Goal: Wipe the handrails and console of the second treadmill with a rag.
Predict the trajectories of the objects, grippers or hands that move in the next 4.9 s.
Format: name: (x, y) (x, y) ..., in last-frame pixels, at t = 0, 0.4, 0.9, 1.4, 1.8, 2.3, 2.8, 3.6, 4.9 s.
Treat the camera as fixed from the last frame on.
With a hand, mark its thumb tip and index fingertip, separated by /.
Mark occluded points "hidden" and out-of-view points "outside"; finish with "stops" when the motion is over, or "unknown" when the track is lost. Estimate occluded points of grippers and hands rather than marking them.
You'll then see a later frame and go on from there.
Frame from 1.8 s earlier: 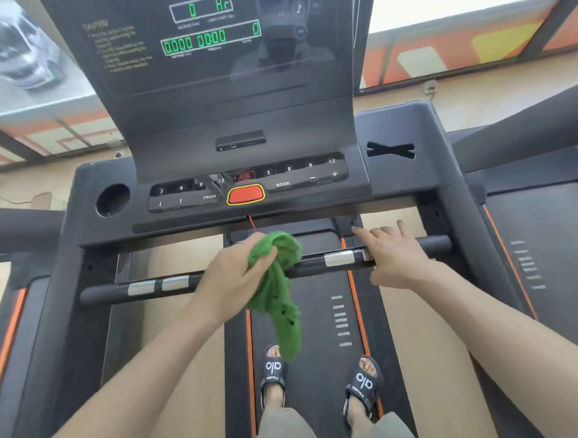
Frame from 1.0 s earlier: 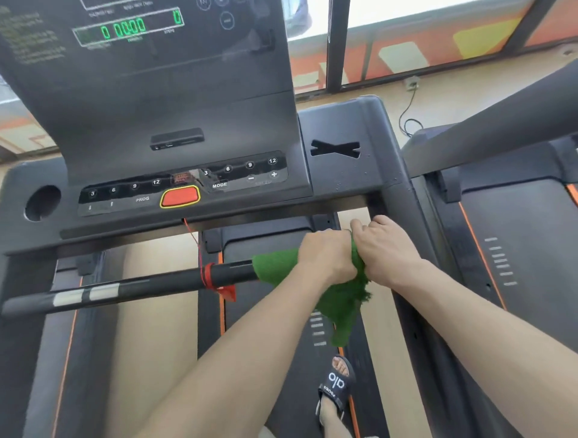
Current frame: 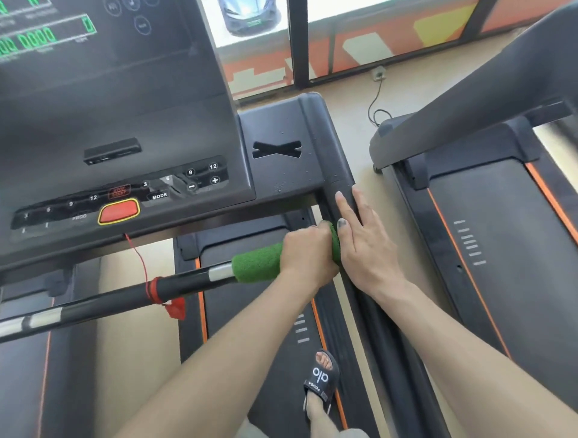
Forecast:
green cleaning rag: (275, 259) (313, 281) (322, 210) (309, 136) (278, 123) (278, 139) (277, 139) (281, 115) (271, 161)
left hand: (323, 255)/(320, 242) (326, 266)/(318, 242) (312, 159)/(323, 171) (269, 129)/(260, 112) (249, 136)/(248, 113) (245, 137)/(247, 115) (240, 130)/(247, 109) (256, 141)/(247, 122) (250, 134)/(251, 113)
right hand: (344, 220)/(339, 191) (345, 221)/(341, 192) (393, 194)/(364, 193) (322, 112)/(323, 109) (279, 100)/(286, 95) (282, 130)/(276, 115) (277, 134)/(270, 120) (300, 106)/(301, 95) (280, 162)/(286, 150)

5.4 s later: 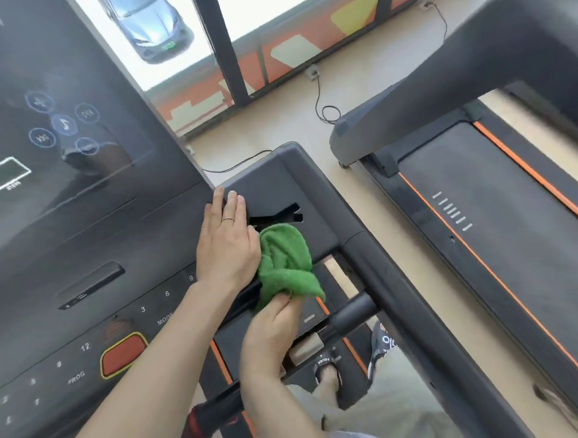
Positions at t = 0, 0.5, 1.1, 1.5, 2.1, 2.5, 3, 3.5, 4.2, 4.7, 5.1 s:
green cleaning rag: (286, 262) (311, 275) (312, 280) (274, 206) (242, 218) (296, 242) (380, 254) (419, 356) (433, 336) (401, 354) (383, 324)
left hand: (247, 220)/(236, 192) (246, 223)/(236, 193) (249, 223)/(236, 192) (198, 228)/(198, 208) (198, 219)/(193, 190) (265, 198)/(256, 168) (342, 300)/(335, 305) (318, 300)/(313, 310) (311, 305)/(305, 310) (307, 309)/(302, 312) (306, 307)/(301, 311)
right hand: (287, 291)/(285, 271) (304, 273)/(281, 263) (301, 276)/(277, 268) (280, 216)/(283, 199) (242, 215)/(239, 197) (304, 238)/(301, 224) (387, 269)/(376, 255) (427, 374)/(404, 346) (420, 385)/(408, 363) (429, 410)/(416, 396) (396, 377)/(385, 356)

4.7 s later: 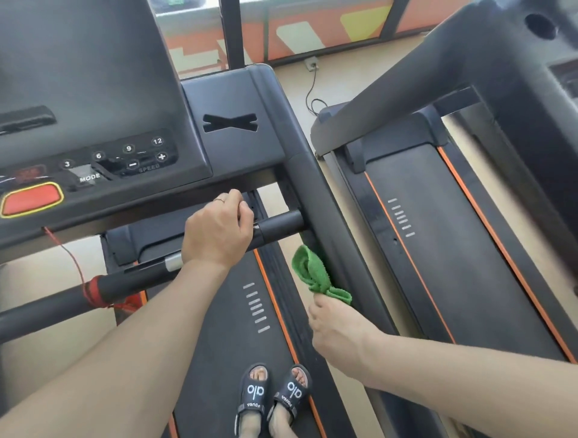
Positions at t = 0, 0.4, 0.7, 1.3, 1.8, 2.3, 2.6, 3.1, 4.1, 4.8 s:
green cleaning rag: (316, 275) (307, 247) (350, 298) (346, 313) (431, 382) (420, 371) (363, 252) (369, 313) outside (442, 410)
left hand: (237, 202)/(234, 212) (237, 201)/(233, 210) (240, 202)/(235, 212) (263, 212)/(256, 206) (344, 311)/(342, 302) (343, 308)/(339, 301) (345, 305)/(332, 295) (348, 306)/(336, 299) (351, 317)/(364, 312) (347, 324)/(367, 337)
right hand: (327, 321)/(320, 313) (306, 291)/(302, 278) (351, 340)/(351, 339) (355, 335)/(342, 313) (440, 402)/(425, 372) (439, 390)/(413, 368) (376, 257)/(355, 245) (371, 326)/(354, 304) (382, 390)/(352, 397) outside/(433, 422)

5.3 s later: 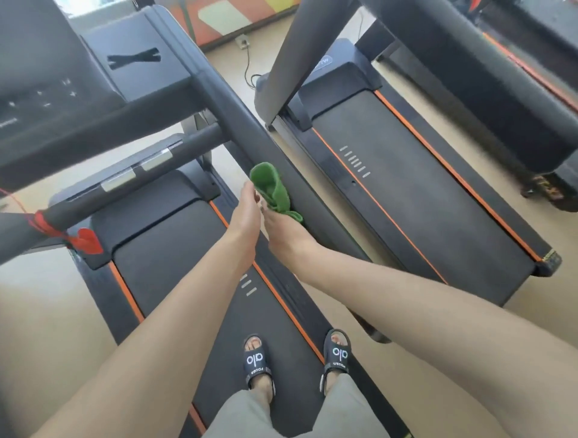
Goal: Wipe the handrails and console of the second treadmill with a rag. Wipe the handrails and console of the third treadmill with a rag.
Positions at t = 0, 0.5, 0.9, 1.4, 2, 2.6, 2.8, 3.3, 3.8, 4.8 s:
green cleaning rag: (272, 190) (325, 253) (356, 270) (539, 265) outside (570, 169) outside (541, 124) (499, 90) (545, 123)
left hand: (251, 184)/(264, 189) (301, 190)/(263, 194) (335, 206)/(289, 177) (544, 215)/(514, 226) outside outside (570, 133)/outside (542, 117)/(537, 93) (488, 63)/(489, 38) (541, 109)/(523, 89)
right hand: (293, 227)/(278, 203) (343, 299)/(325, 279) (354, 319)/(345, 310) (538, 246)/(521, 230) outside (573, 165)/outside outside (561, 85)/(544, 83) (520, 42)/(480, 58) (553, 93)/(536, 75)

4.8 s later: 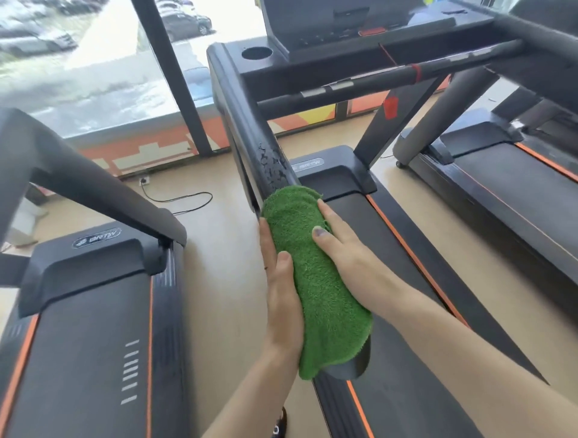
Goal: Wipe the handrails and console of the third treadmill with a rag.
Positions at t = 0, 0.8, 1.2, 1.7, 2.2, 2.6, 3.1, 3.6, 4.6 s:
green cleaning rag: (316, 275) (287, 238) (311, 312) (330, 278) (321, 281) (282, 184) (261, 173) (263, 173) (249, 127)
right hand: (311, 227)/(313, 196) (272, 240)/(261, 192) (294, 296)/(280, 249) (341, 256)/(309, 257) (338, 263)/(314, 272) (295, 172)/(282, 187) (256, 141)/(272, 126) (265, 157)/(267, 133) (254, 101)/(241, 103)

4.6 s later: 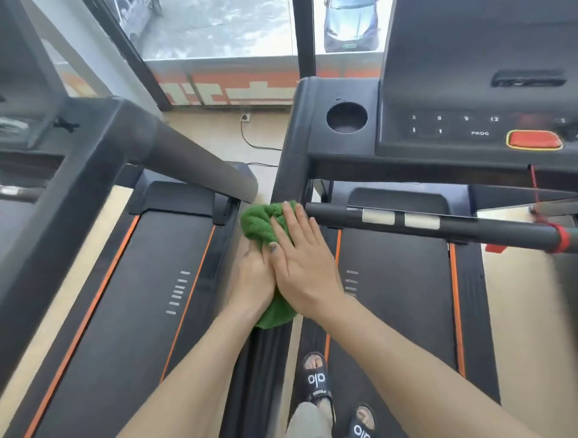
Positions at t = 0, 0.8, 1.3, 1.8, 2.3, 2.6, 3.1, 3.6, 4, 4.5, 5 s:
green cleaning rag: (269, 253) (288, 172) (314, 117) (347, 90) (338, 96) (323, 110) (328, 115) (336, 114) (345, 121) (346, 79) (325, 122)
left hand: (271, 236)/(274, 232) (300, 174)/(270, 148) (311, 132)/(288, 116) (350, 116)/(345, 98) (341, 124)/(344, 100) (298, 108)/(287, 100) (290, 101)/(285, 94) (284, 104)/(281, 100) (283, 107)/(281, 105) stops
right hand: (276, 242)/(276, 215) (299, 155)/(296, 142) (342, 89)/(335, 85) (373, 79)/(372, 95) (346, 82)/(340, 86) (330, 110)/(331, 103) (331, 117)/(343, 133) (333, 119)/(330, 119) (336, 122)/(350, 127) (345, 80)/(352, 71) (319, 127)/(328, 136)

